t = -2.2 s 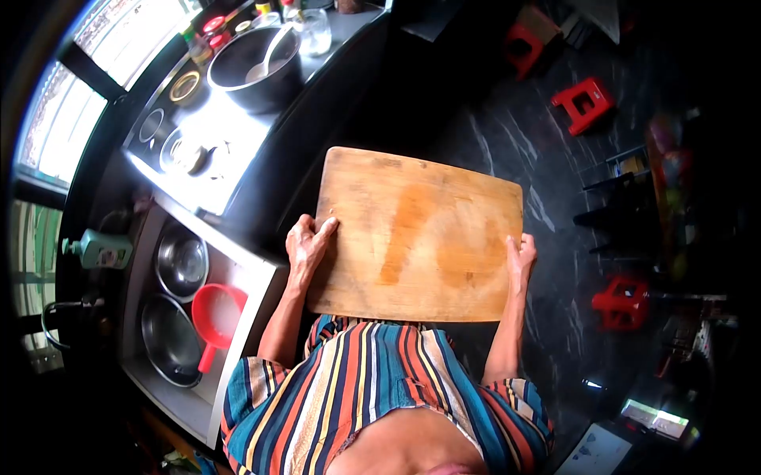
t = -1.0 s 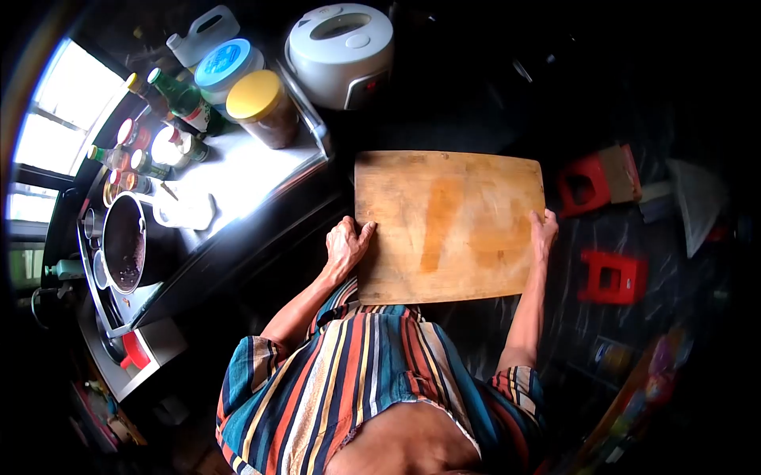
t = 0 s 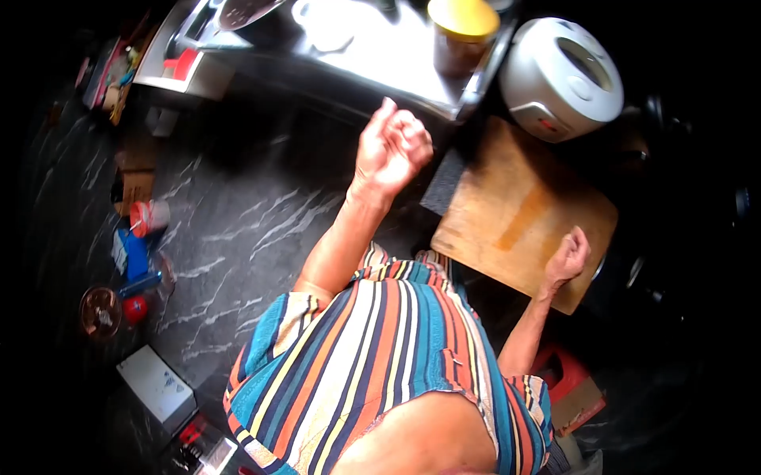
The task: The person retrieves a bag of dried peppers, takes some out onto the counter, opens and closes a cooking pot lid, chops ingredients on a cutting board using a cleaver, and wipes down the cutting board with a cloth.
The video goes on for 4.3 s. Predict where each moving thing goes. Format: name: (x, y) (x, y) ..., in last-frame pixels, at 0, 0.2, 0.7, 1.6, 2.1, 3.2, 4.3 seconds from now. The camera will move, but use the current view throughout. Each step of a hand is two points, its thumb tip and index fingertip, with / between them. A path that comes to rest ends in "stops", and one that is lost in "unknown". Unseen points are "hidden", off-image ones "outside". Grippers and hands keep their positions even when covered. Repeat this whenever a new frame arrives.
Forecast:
handful of dried red peppers: (337, 28) (337, 28) (337, 28) (337, 28) (337, 28) (337, 28) (371, 70)
left hand: (391, 104)/(400, 130) (281, 96)/(289, 98) (201, 163)/(202, 165) (151, 150)/(151, 145) (148, 121)/(148, 112) (155, 59)/(158, 58) (265, 41)/(265, 36)
right hand: (567, 235)/(575, 227) (433, 197)/(429, 179) (254, 214)/(240, 194) (192, 173)/(173, 165) (183, 139)/(170, 134) (213, 90)/(215, 94) (296, 30)/(300, 29)

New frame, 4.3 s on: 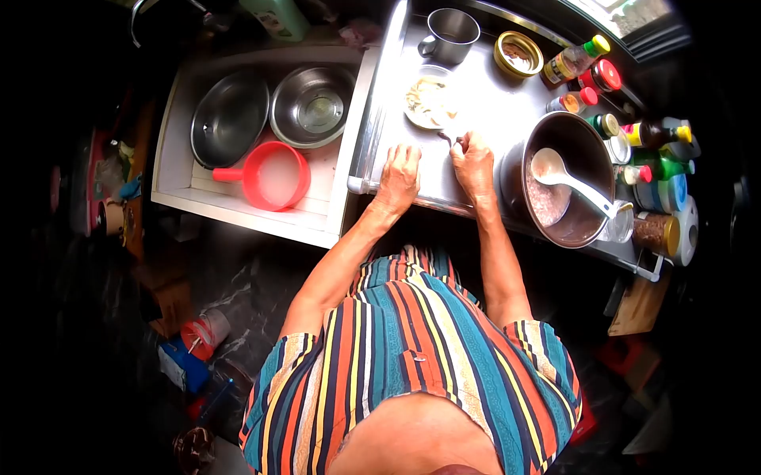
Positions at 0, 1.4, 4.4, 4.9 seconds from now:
handful of dried red peppers: (452, 139) (203, 194) hidden hidden
left hand: (411, 167)/(415, 160) (193, 183)/(198, 182) unknown
right hand: (452, 146)/(460, 146) (209, 185)/(206, 174) unknown

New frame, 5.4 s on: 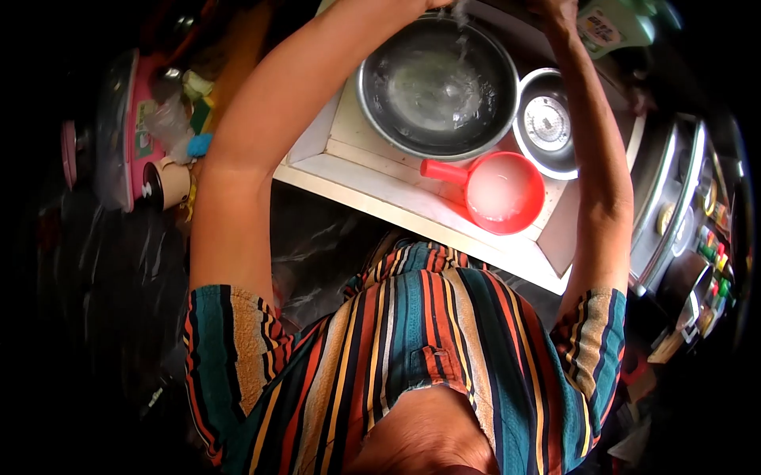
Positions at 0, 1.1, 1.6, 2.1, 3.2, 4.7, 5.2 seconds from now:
cleaver with black handle: hidden hidden hidden hidden (650, 335) (623, 329) (649, 303)
left hand: outside (441, 56)/(438, 56) (420, 42)/(416, 42) (430, 109)/(433, 103) (544, 168)/(546, 164) (622, 295)/(619, 289) (630, 276)/(625, 271)
right hand: outside (461, 134)/(472, 117) (435, 159)/(433, 145) (665, 89)/(672, 90) (612, 374)/(623, 358) (606, 343)/(604, 343) (635, 324)/(636, 323)

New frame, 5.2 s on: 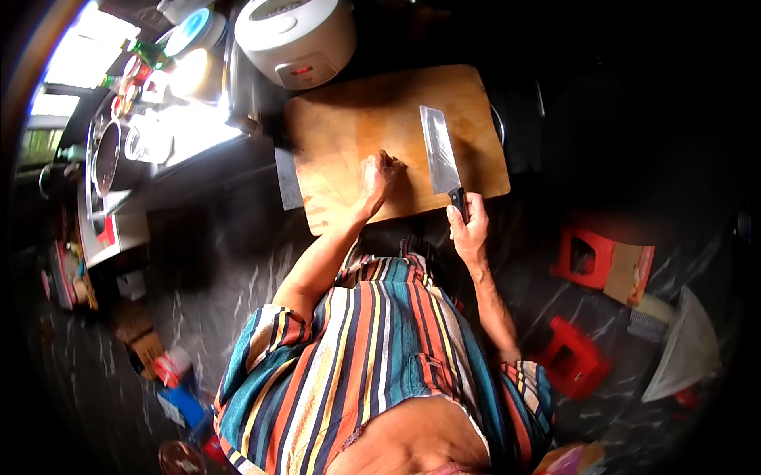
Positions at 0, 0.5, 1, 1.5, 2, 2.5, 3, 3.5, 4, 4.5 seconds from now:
cleaver with black handle: (444, 162) (417, 160) (422, 154) (417, 156) (418, 155) (433, 145) (409, 153) (475, 113) (464, 107) (458, 105)
handful of dried red peppers: (394, 162) (391, 161) (398, 165) (400, 165) (401, 165) (373, 176) (335, 190) (287, 211) (285, 242) (296, 242)
left hand: (401, 163)/(390, 164) (395, 163)/(391, 164) (403, 165)/(398, 172) (405, 164)/(399, 172) (401, 163)/(395, 167) (415, 170)/(405, 165) (387, 158)/(381, 164) (276, 211)/(285, 207) (275, 244)/(280, 242) (289, 242)/(292, 242)
right hand: (449, 206)/(457, 202) (436, 202)/(444, 188) (443, 194)/(449, 178) (444, 191)/(446, 172) (445, 188)/(447, 170) (461, 180)/(464, 167) (441, 187)/(443, 170) (490, 151)/(496, 137) (479, 142)/(484, 126) (473, 144)/(477, 126)

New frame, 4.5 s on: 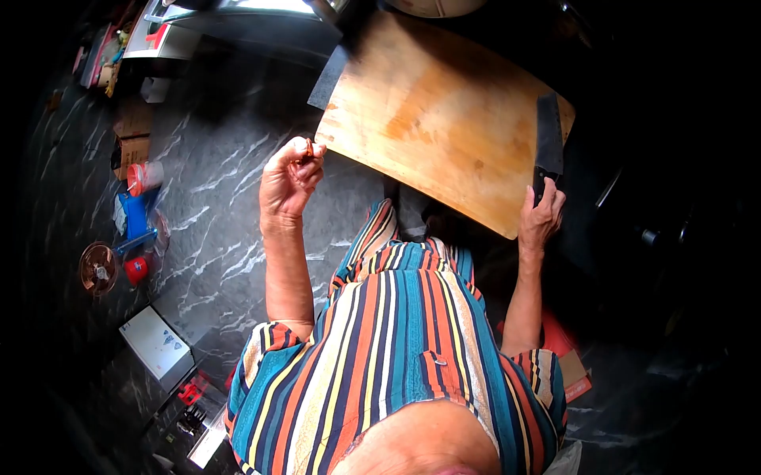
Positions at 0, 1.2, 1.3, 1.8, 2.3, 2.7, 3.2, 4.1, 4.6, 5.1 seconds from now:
cleaver with black handle: (548, 147) (634, 214) hidden hidden hidden hidden hidden hidden hidden hidden
handful of dried red peppers: (307, 152) (280, 169) (280, 171) (247, 137) (191, 90) outside outside hidden hidden hidden
left hand: (300, 147)/(302, 150) (278, 154)/(286, 151) (279, 154)/(287, 151) (241, 120)/(260, 115) (192, 80)/(201, 75) outside outside unknown
right hand: (532, 189)/(548, 178) (620, 224)/(633, 227) (618, 202)/(632, 199) (457, 104)/(461, 92) (202, 63)/(190, 54) outside outside outside (198, 47)/(201, 49) (218, 71)/(220, 75)

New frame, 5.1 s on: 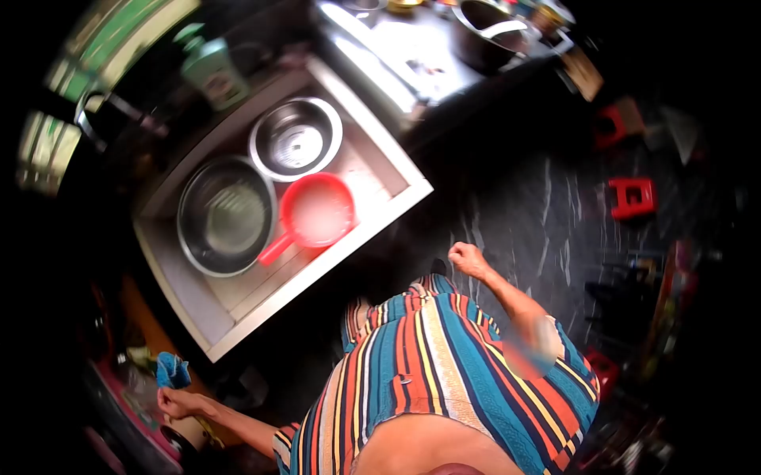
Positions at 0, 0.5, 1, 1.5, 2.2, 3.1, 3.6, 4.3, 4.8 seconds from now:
blue cloth: (172, 372) (584, 222) (609, 190) (626, 115) (601, 75) (597, 71) (585, 62) (590, 56) (576, 67)
left hand: (161, 379)/(159, 380) (586, 227)/(591, 224) (604, 166)/(606, 165) (586, 100)/(584, 102) (571, 85)/(568, 87) (569, 86)/(567, 87) (569, 85)/(568, 87) (578, 100)/(577, 102) (579, 102)/(579, 103)
right hand: (457, 252)/(459, 254) (593, 212)/(572, 203) (616, 177)/(609, 177) (627, 110)/(628, 109) (596, 71)/(596, 70) (593, 73)/(592, 67) (572, 54)/(570, 50) (583, 51)/(583, 48) (572, 68)/(570, 65)

